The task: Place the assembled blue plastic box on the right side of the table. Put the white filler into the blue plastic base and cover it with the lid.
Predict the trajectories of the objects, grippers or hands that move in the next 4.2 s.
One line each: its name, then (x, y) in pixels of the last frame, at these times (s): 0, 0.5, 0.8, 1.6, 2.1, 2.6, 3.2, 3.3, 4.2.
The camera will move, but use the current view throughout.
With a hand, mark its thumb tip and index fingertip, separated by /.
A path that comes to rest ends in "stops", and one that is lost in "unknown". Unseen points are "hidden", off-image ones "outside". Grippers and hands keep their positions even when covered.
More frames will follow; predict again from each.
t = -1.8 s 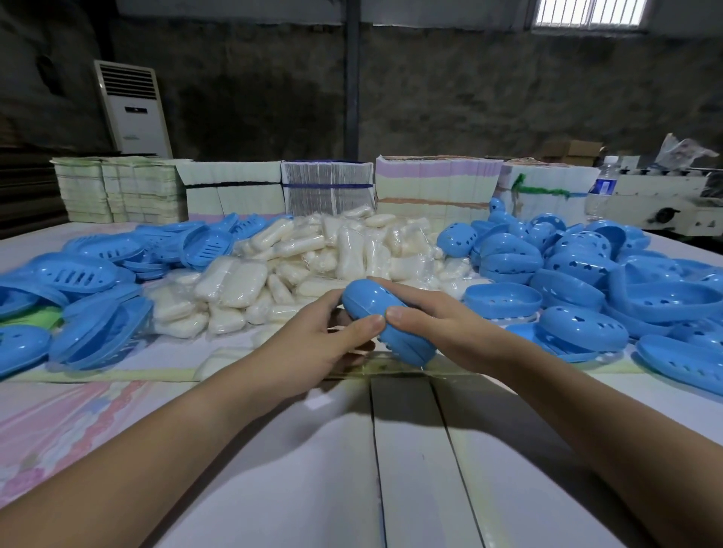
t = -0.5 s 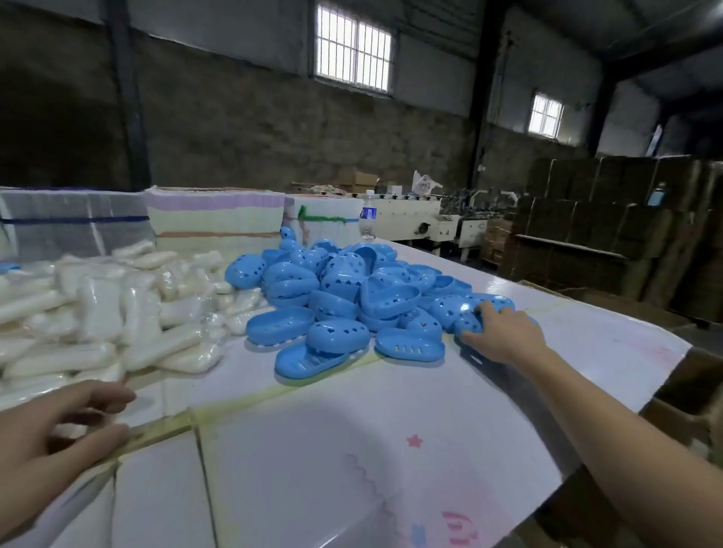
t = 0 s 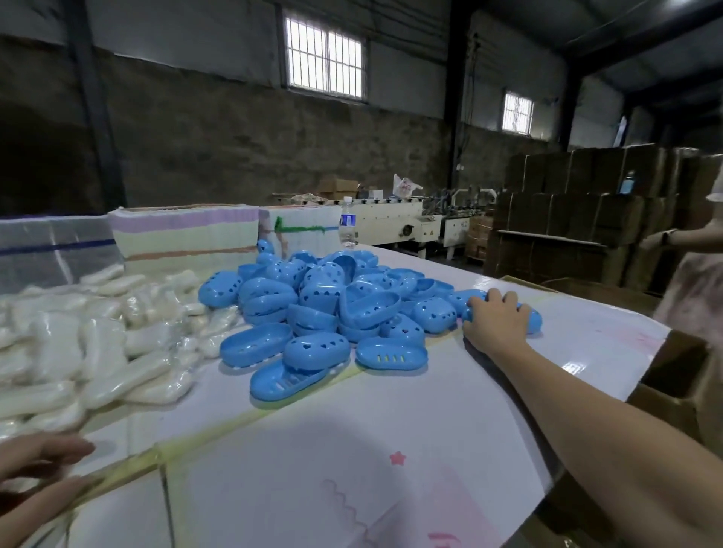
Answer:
wrapped white soap bar: (127, 379) (127, 379) (127, 379) (127, 379) (127, 379) hidden hidden hidden (99, 398)
right hand: (468, 318)/(473, 308) (298, 301)/(295, 304) (56, 382)/(50, 385) (23, 471)/outside (6, 493)/outside (5, 449)/outside (91, 418)/(40, 414) (95, 422)/(45, 422) (115, 400)/(112, 372)

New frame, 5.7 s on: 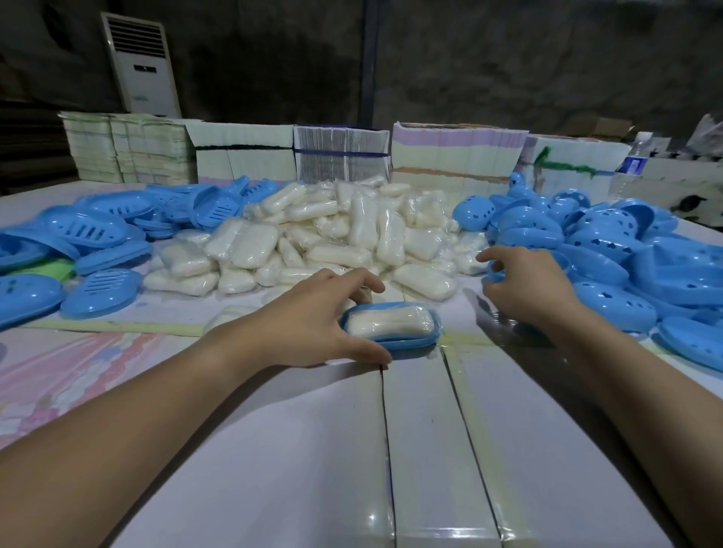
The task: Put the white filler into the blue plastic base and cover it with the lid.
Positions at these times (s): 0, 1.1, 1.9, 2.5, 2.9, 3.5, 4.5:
blue slotted soap box base: (391, 337) (401, 330) (392, 335) (393, 321) (391, 308) (391, 299) (396, 290)
blue lid with heart holes: (503, 271) (392, 293) (393, 309) (395, 300) (393, 282) (393, 274) (396, 310)
left hand: (395, 362)/(392, 288) (398, 355)/(382, 252) (386, 339)/(385, 284) (380, 341)/(386, 283) (377, 319)/(370, 290) (374, 322)/(375, 274) (383, 316)/(385, 272)
right hand: (492, 282)/(479, 253) (431, 264)/(408, 254) (398, 336)/(390, 282) (409, 321)/(400, 280) (410, 324)/(395, 269) (402, 312)/(400, 277) (412, 297)/(387, 264)

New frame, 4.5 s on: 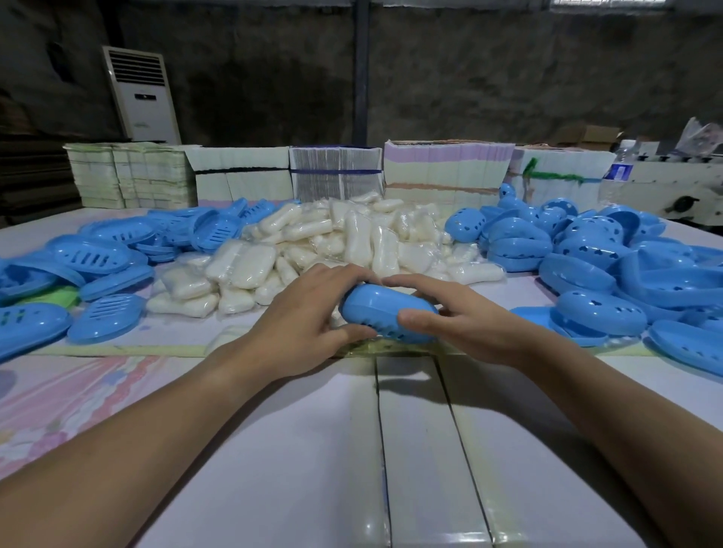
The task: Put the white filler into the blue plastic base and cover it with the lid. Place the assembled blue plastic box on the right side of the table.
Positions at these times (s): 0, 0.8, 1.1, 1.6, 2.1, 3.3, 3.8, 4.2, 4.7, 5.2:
blue slotted soap box base: (387, 305) outside outside outside outside hidden hidden hidden hidden hidden
blue lid with heart holes: (387, 324) outside outside outside outside hidden hidden hidden hidden hidden
blue slotted soap box base: (106, 318) (106, 318) (106, 318) (106, 318) (106, 318) (106, 318) (108, 320) (110, 316) (325, 250) (388, 328)
left hand: (377, 330)/(377, 288) (373, 315)/(380, 291) unknown
right hand: (402, 311)/(379, 280) outside unknown

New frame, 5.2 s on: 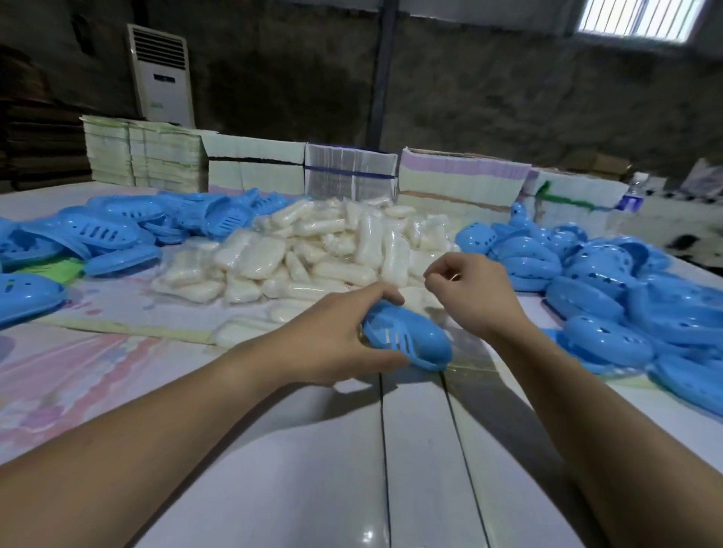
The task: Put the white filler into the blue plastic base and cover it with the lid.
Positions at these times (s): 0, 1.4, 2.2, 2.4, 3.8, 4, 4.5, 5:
blue slotted soap box base: (407, 336) (412, 343) (402, 350) (398, 349) (413, 346) stops
wrapped white soap bar: (395, 258) (449, 285) (399, 336) stops
blue slotted soap box base: (576, 354) (576, 354) (576, 354) (576, 354) (544, 342) (515, 326) (469, 280) (410, 318)
left hand: (412, 356)/(409, 298) (407, 371)/(394, 294) (402, 365)/(392, 322) (396, 362)/(389, 317) (396, 362)/(394, 308) (397, 363)/(394, 308) (399, 363)/(391, 305) (402, 359)/(392, 290)
right hand: (431, 274)/(421, 278) (455, 291)/(444, 268) (423, 349)/(400, 310) (431, 342)/(416, 309) (546, 373)/(503, 334) (512, 354)/(482, 308) (451, 279)/(480, 241) (424, 327)/(428, 290)

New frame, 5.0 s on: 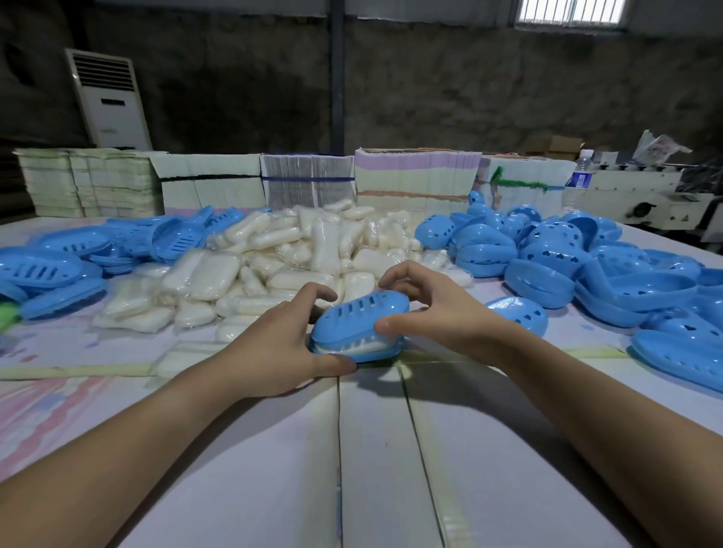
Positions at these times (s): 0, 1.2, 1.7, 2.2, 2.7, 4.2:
blue slotted soap box base: (359, 320) (358, 336) (361, 335) (427, 281) (466, 298) (466, 298)
blue lid with heart holes: (514, 316) (514, 316) (514, 316) (514, 316) (475, 328) (350, 332)
left hand: (358, 362)/(342, 294) (353, 369)/(341, 323) (356, 366)/(345, 304) (355, 367)/(343, 298) (355, 364)/(346, 304) (354, 357)/(343, 305)
right hand: (376, 327)/(378, 289) (376, 344)/(363, 316) (376, 343)/(364, 313) (428, 286)/(429, 264) (467, 345)/(448, 302) (361, 344)/(347, 301)

